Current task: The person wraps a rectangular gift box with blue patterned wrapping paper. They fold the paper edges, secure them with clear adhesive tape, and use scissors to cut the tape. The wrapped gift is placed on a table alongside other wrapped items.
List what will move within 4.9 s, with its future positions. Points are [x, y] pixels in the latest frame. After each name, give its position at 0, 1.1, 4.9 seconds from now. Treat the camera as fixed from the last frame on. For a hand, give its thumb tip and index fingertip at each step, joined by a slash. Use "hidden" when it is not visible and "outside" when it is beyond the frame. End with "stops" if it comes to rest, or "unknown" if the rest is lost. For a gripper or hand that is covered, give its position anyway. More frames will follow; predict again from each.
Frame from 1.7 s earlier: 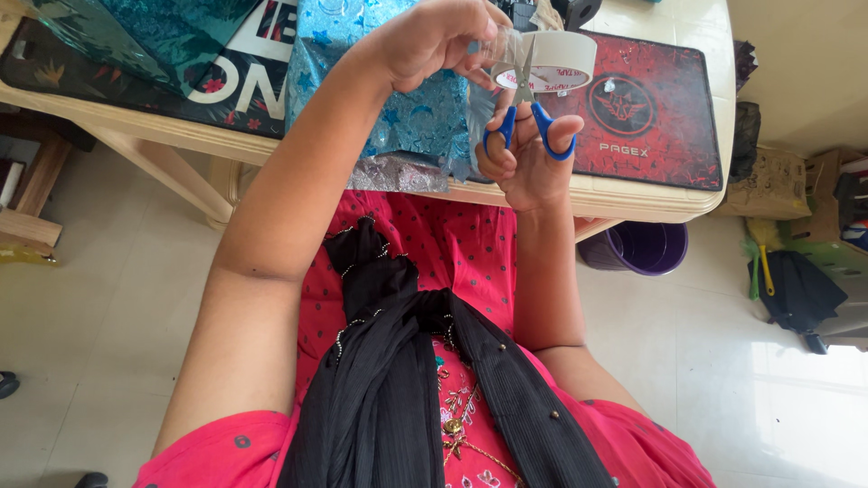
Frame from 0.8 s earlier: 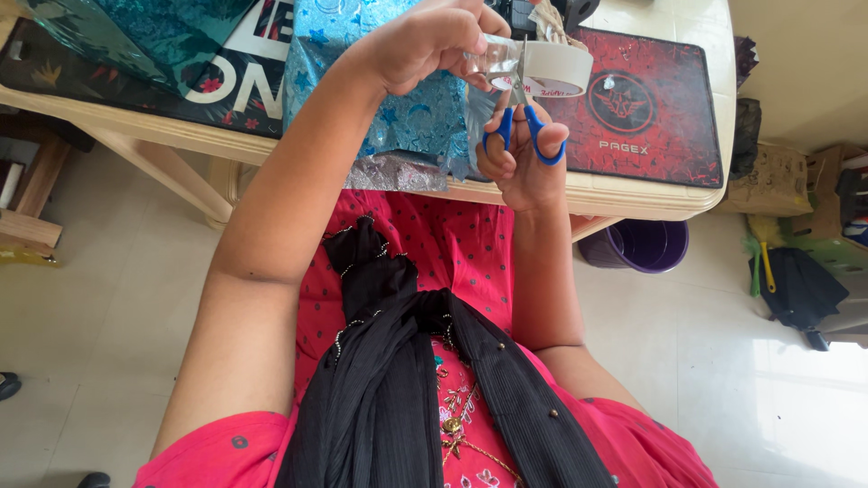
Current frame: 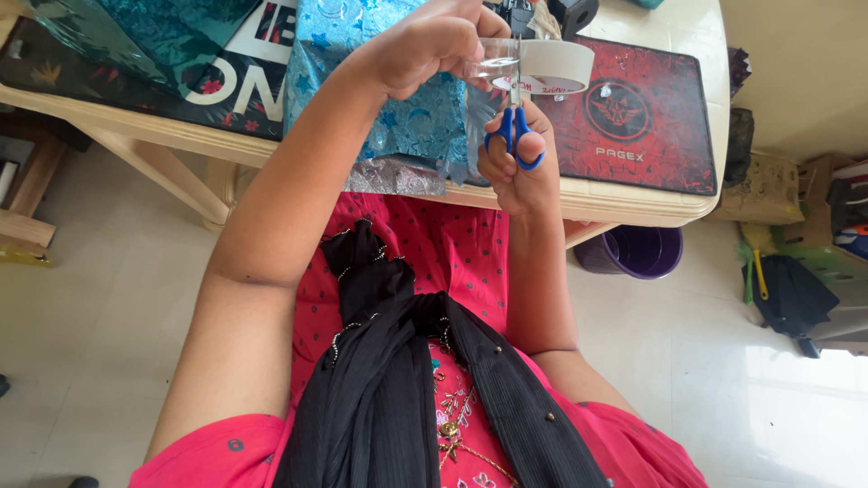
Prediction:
blue-handled scissors: [515, 117] [521, 118] [625, 120]
strip of clear tape: hidden [502, 66] [390, 131]
left hand: [472, 62]/[491, 72] [478, 72]/[473, 75] [402, 142]/[361, 64]
right hand: [542, 140]/[496, 130] [532, 145]/[502, 132] [467, 129]/[478, 84]

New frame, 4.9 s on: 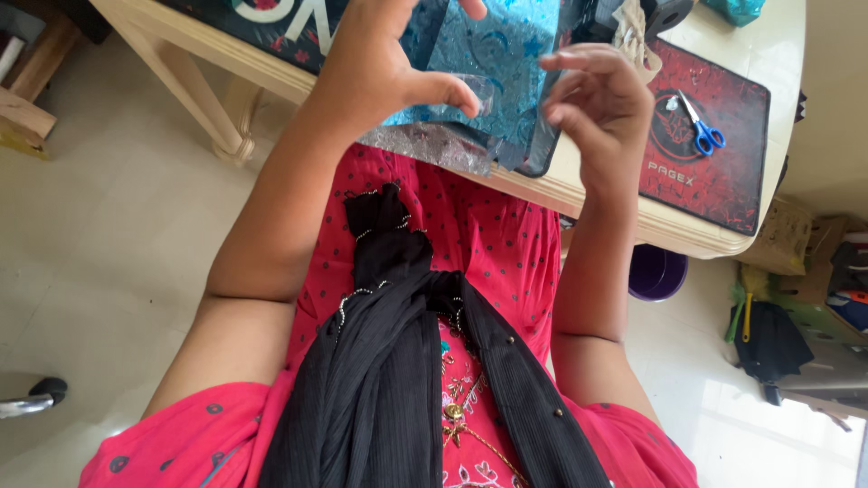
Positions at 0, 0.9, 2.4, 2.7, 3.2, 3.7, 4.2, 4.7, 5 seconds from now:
strip of clear tape: [469, 95] [482, 138] [490, 123] [500, 136] [586, 160] [565, 114] [544, 106] [456, 115] [466, 80]
gift box in blue star-patterned wrapping paper: [488, 57] [488, 57] [488, 57] [488, 57] [488, 57] [454, 66] [447, 60] [446, 58] [427, 59]
left hand: [478, 109]/[459, 14] [467, 145]/[471, 24] [467, 134]/[460, 74] [439, 127]/[424, 6] [448, 140]/[445, 132] [448, 126]/[465, 97] [468, 189]/[467, 106] [475, 195]/[468, 105] [477, 199]/[467, 116]
right hand: [539, 110]/[564, 64] [498, 117]/[502, 43] [509, 134]/[551, 72] [510, 135]/[545, 86] [571, 171]/[603, 147] [561, 131]/[546, 116] [548, 98]/[616, 65] [465, 112]/[468, 105] [478, 79]/[480, 70]

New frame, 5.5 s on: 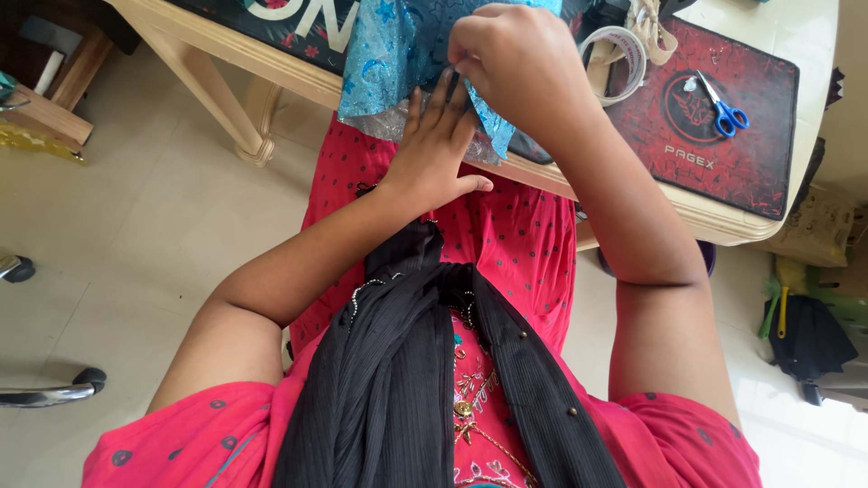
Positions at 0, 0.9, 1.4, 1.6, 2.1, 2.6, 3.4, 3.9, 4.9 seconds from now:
gift box in blue star-patterned wrapping paper: [431, 41] [449, 8] [434, 9] [443, 12] [445, 13] [446, 9] [444, 2] [432, 13] [423, 58]
left hand: [490, 188]/[474, 104] [491, 186]/[477, 102] [495, 183]/[480, 110] [499, 183]/[491, 117] [499, 186]/[491, 122] [500, 185]/[490, 118] [498, 186]/[489, 123] [497, 178]/[487, 117] [472, 165]/[465, 104]
right hand: [463, 65]/[467, 59] [446, 80]/[444, 78] [451, 74]/[450, 71] [446, 88]/[442, 84] [444, 84]/[440, 77] [443, 87]/[439, 78] [441, 89]/[438, 83] [425, 97]/[427, 82] [464, 90]/[499, 45]

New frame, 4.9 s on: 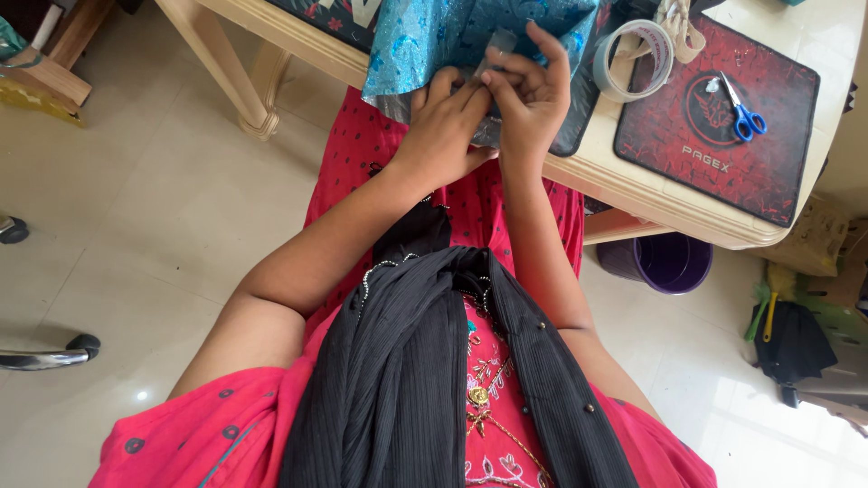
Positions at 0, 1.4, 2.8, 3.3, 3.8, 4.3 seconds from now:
strip of clear tape: [496, 53] [466, 67] hidden hidden hidden hidden
left hand: [492, 152]/[492, 88] [479, 157]/[491, 92] [477, 142]/[489, 96] [479, 145]/[491, 102] stops
right hand: [491, 73]/[533, 29] [471, 46]/[529, 27] [472, 54]/[512, 24] [465, 58]/[515, 21] [464, 62]/[515, 28] [469, 48]/[514, 23]

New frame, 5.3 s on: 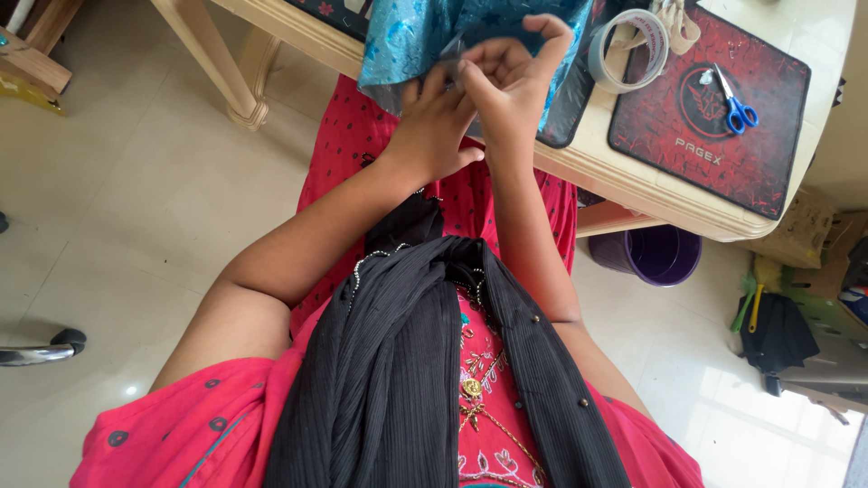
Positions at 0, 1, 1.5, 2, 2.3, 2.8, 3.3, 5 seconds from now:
strip of clear tape: [456, 57] [472, 73] [466, 82] [461, 82] [503, 42] [476, 32] [467, 26] hidden
gift box in blue star-patterned wrapping paper: [461, 23] [482, 14] [491, 11] [490, 17] [489, 15] [495, 10] [497, 4] [487, 13]
left hand: [477, 155]/[485, 86] outside outside outside outside/[452, 1] [477, 1]/outside [468, 4]/[466, 2] unknown
right hand: [466, 60]/[527, 19] [480, 61]/[517, 23] [474, 73]/[504, 38] [470, 78]/[477, 72] [501, 55]/[503, 55] [481, 39]/[487, 42] [473, 25]/[474, 29] [458, 41]/[493, 36]

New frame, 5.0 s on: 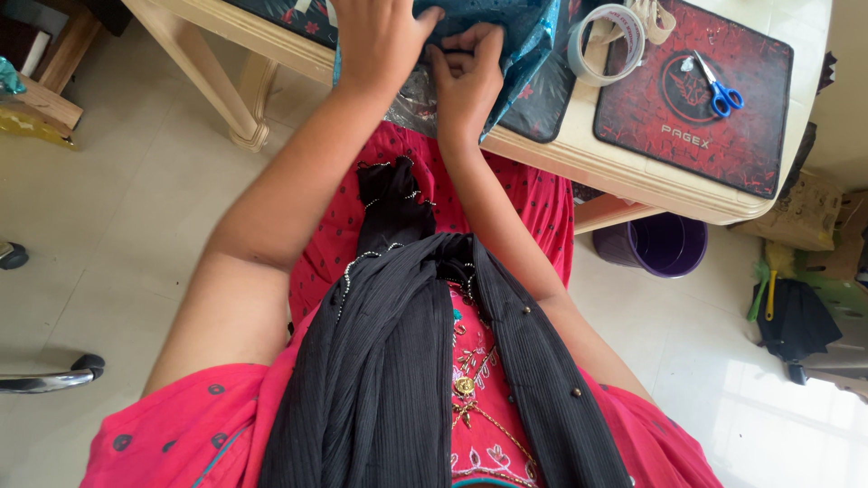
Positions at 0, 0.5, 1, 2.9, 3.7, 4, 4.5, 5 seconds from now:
gift box in blue star-patterned wrapping paper: [458, 19] [460, 27] [465, 20] [448, 38] [442, 32] [450, 33] outside outside
right hand: [431, 48]/[465, 41] [436, 52]/[477, 44] [436, 52]/[473, 39] [565, 89]/[560, 78] [526, 95]/[518, 74] [526, 103]/[514, 89] [518, 96]/[484, 64] [514, 101]/[473, 69]

